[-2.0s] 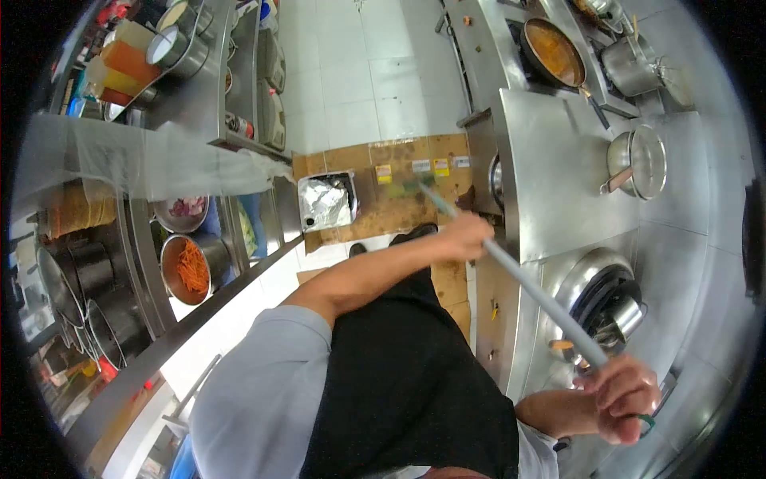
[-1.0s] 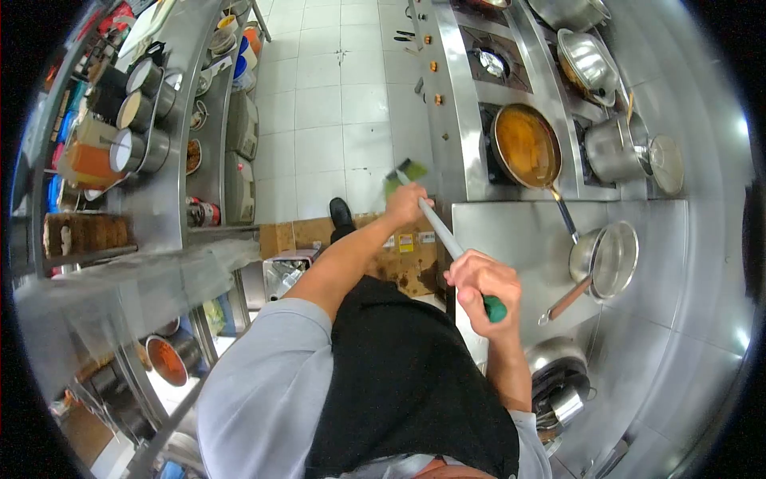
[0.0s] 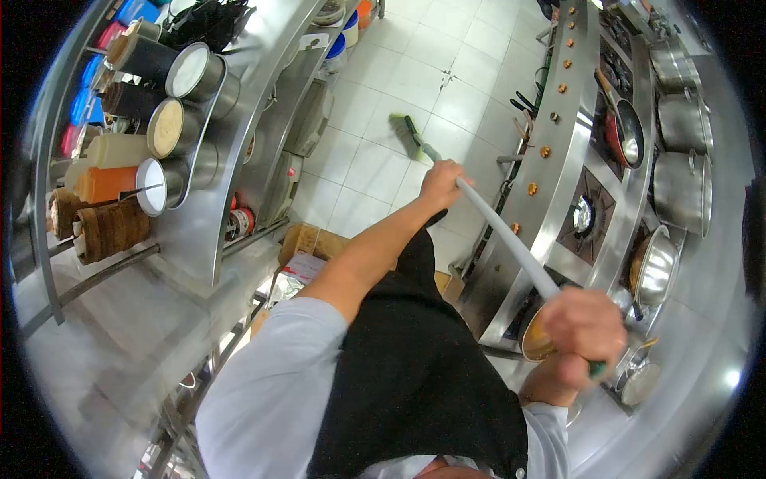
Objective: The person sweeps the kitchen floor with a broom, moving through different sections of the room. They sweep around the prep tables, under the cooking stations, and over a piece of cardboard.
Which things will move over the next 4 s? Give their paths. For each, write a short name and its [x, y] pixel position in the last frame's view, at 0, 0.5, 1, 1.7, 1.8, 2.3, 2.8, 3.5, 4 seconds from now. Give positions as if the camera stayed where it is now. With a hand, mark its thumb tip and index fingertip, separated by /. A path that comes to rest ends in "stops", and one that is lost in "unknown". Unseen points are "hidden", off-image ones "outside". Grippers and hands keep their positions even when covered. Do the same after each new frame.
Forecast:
green-bristled broom with grey handle: [468, 192] [443, 136] [428, 68] outside outside [503, 92] [479, 51] [550, 160] [549, 100]
left hand: [471, 182]/[457, 181] [415, 142]/[409, 141] [406, 107]/[398, 115] [434, 49]/[420, 56] [439, 48]/[428, 55] [474, 142]/[467, 136] [464, 77]/[457, 76] [500, 201]/[504, 201] [505, 114]/[506, 114]
right hand: [565, 393]/[564, 351] [569, 137]/[570, 148] [564, 0]/[566, 30] unknown

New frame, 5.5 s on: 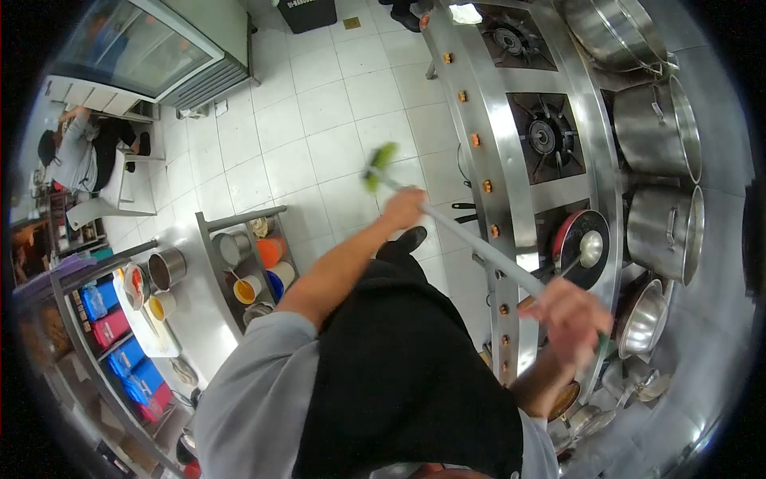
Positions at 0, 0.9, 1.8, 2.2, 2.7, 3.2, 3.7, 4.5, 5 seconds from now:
green-bristled broom with grey handle: [433, 214] [407, 62] outside outside outside outside outside outside outside
dark trash bin with plastic liner: [308, 12] [308, 12] [308, 12] [308, 12] [308, 12] [308, 12] [308, 12] outside [281, 15]
left hand: [422, 211]/[421, 203] [412, 112]/[412, 102] [406, 29]/[402, 29] [324, 49]/[316, 52] outside outside outside outside [249, 27]/[247, 31]
right hand: [571, 326]/[551, 329] outside/[494, 9] outside outside unknown

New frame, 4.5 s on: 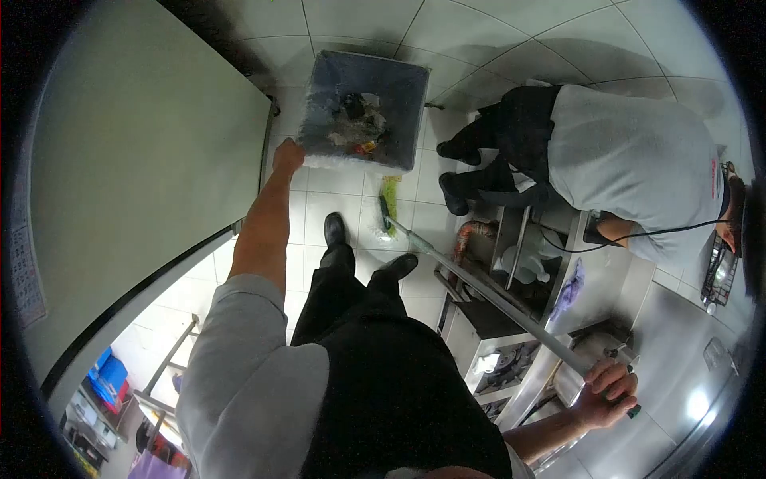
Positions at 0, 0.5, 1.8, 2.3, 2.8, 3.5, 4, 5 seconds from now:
green-bristled broom with grey handle: [461, 272] [483, 293] [491, 349] [464, 233] [472, 244] [432, 221] [403, 367] [406, 329]
dark trash bin with plastic liner: [363, 111] [313, 151] [288, 172] stops
left hand: [299, 157]/[292, 153] [266, 209]/[262, 209] [477, 296]/[471, 285] [465, 197]/[453, 195] [468, 194]/[459, 190] [426, 172]/[416, 164] [385, 471]/outside [428, 283]/[420, 274]
right hand: [635, 404]/[610, 396] [643, 397]/[619, 387] outside/[581, 467] [513, 414]/[513, 374] [568, 453]/[568, 416] [506, 403]/[521, 388] [582, 339]/[537, 326] outside/[465, 450]

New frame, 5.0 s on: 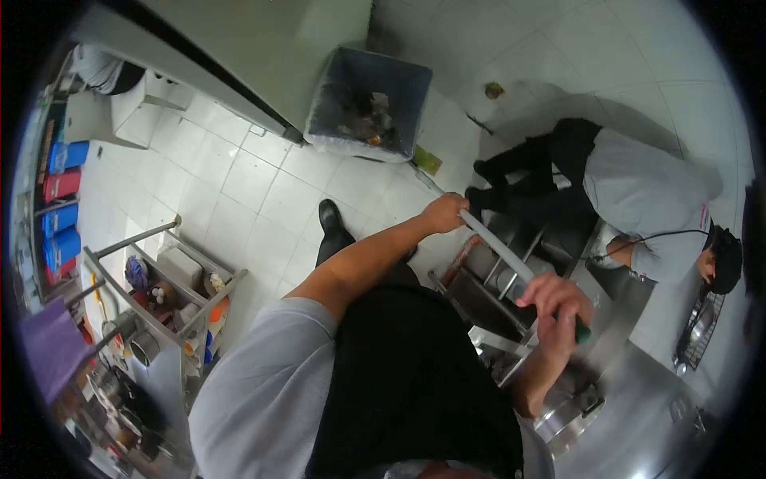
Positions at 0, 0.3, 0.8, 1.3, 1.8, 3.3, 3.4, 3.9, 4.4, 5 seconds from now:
green-bristled broom with grey handle: [470, 222] [489, 255] [501, 263] [481, 322] [297, 311] [337, 247] [337, 238] [425, 75] [348, 139] [396, 302]
left hand: [470, 224]/[466, 214] [480, 255]/[476, 247] [485, 252]/[487, 244] [474, 304]/[474, 295] [318, 270]/[311, 265] [329, 212]/[319, 211] [331, 209]/[322, 206] [427, 97]/[425, 92] [364, 154]/[355, 157] [413, 272]/[408, 263]
right hand: [572, 317]/[541, 317] [609, 407]/[575, 385] [586, 359]/[556, 354] [527, 465]/[522, 444] outside/[378, 455] [429, 363]/[428, 355] [461, 343]/[453, 339] [504, 187]/[535, 168] [499, 112]/[468, 142] outside/[494, 469]

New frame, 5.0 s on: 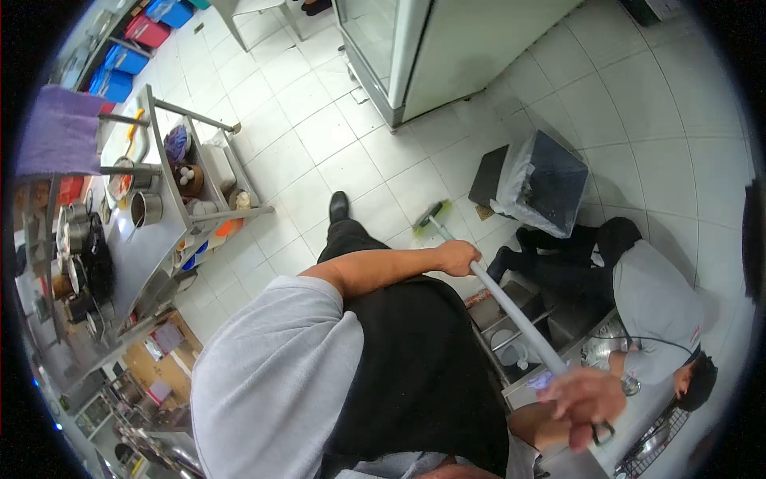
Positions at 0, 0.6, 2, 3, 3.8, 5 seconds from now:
green-bristled broom with grey handle: [481, 273] [271, 125] [199, 64] [190, 22] [186, 23] outside
left hand: [470, 272]/[469, 263] [305, 139]/[306, 137] [245, 74]/[244, 82] [241, 39]/[237, 44] [225, 32]/[220, 39] outside/[274, 2]
right hand: [571, 451]/[566, 423] [224, 130]/[255, 159] [131, 42]/[159, 29] unknown

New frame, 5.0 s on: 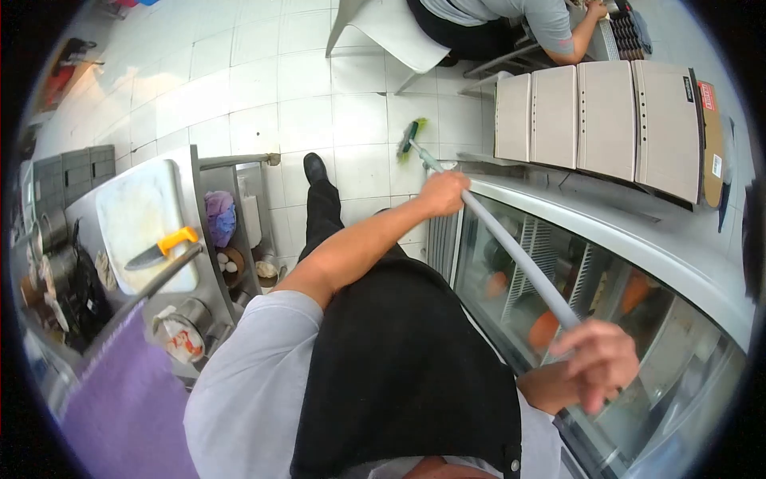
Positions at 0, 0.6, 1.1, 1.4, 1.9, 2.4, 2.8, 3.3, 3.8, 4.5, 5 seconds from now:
green-bristled broom with grey handle: [473, 204] [344, 75] [264, 46] [296, 26] [484, 81] [374, 51] [390, 17] [206, 3] [142, 28] outside outside
left hand: [465, 199]/[458, 195] [363, 104]/[352, 105] [290, 68]/[284, 70] [315, 59]/[305, 64] [484, 114]/[478, 110] [360, 78]/[351, 80] [405, 67]/[399, 69] [242, 23]/[239, 28] [202, 38]/[202, 50] outside outside
right hand: [594, 427]/[582, 383] [624, 132]/[576, 181] outside/[315, 38] outside/[459, 21] [494, 48]/[539, 67] [523, 47]/[519, 82] unknown

